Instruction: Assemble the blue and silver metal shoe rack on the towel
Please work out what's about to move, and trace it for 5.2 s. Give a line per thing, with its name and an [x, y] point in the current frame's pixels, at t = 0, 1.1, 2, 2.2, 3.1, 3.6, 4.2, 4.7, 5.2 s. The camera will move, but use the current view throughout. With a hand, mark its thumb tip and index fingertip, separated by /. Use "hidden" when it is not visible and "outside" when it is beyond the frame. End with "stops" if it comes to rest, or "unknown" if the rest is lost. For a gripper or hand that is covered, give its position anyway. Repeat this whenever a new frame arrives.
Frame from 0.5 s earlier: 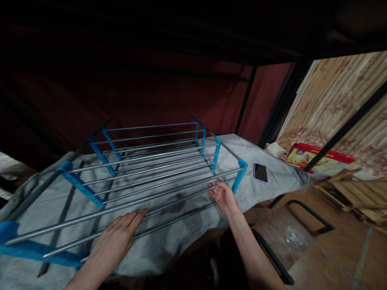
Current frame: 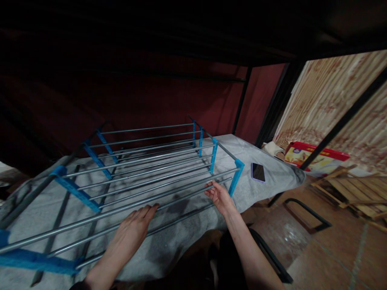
left hand: [142, 220]/[158, 207] [159, 214]/[163, 208] [162, 213]/[170, 203] [160, 215]/[170, 205] [165, 218]/[176, 207] [157, 220]/[170, 207] stops
right hand: [213, 181]/[211, 185] [217, 185]/[217, 186] [220, 184]/[219, 185] [219, 184]/[216, 187] [224, 187]/[222, 187] [219, 187]/[217, 187] stops

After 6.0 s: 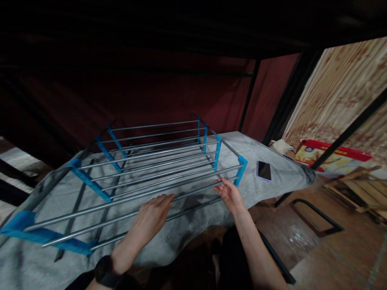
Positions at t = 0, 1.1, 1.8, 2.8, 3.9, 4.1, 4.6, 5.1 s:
blue and silver shoe rack frame: [167, 163] [164, 170] hidden [161, 171] [152, 173] [151, 174] stops
silver metal rod: [175, 198] [166, 206] [173, 199] [157, 212] [155, 207] [156, 208] stops
left hand: [170, 205]/[176, 198] [186, 204]/[192, 200] [196, 194]/[201, 193] [108, 240]/[113, 235] [34, 241]/[56, 234] stops
right hand: [221, 179]/[221, 180] [242, 178]/[235, 177] unknown

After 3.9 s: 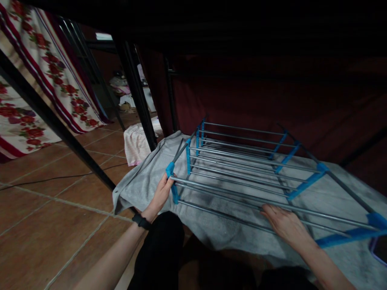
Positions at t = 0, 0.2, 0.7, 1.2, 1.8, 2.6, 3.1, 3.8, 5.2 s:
blue and silver shoe rack frame: [237, 169] [237, 170] [237, 170] [238, 170] [236, 171] [232, 171] [230, 169] stops
left hand: [174, 176]/[177, 177] [174, 176]/[177, 178] [174, 176]/[177, 178] [175, 176]/[178, 178] [177, 181]/[179, 175] [168, 190]/[166, 181] [170, 170]/[173, 162] [170, 167]/[178, 166] [171, 162]/[178, 167]
right hand: [264, 214]/[264, 215] [262, 215]/[263, 215] [261, 214]/[262, 215] [260, 213]/[260, 214] [261, 217]/[260, 205] [260, 236]/[254, 221] [226, 198]/[221, 191] [221, 191]/[211, 182] [213, 187]/[211, 181]

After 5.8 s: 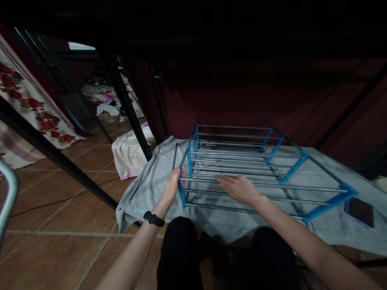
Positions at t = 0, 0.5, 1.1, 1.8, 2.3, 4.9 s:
blue and silver shoe rack frame: [232, 165] [238, 162] [246, 158] [259, 156] [259, 156] hidden
silver metal rod: [237, 184] [240, 183] [245, 180] [254, 180] [254, 182] [246, 183]
right hand: [219, 186]/[215, 180] [236, 185]/[232, 181] [269, 185]/[261, 177] [359, 189]/[328, 185] [356, 190]/[329, 183] unknown

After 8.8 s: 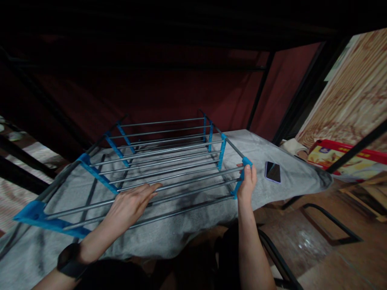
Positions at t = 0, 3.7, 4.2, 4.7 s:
blue and silver shoe rack frame: [170, 161] hidden [146, 166] [146, 161]
silver metal rod: [172, 185] [171, 204] stops
right hand: [248, 167]/[244, 161] [200, 183]/[197, 177] [147, 175]/[143, 173] [110, 168]/[113, 167]

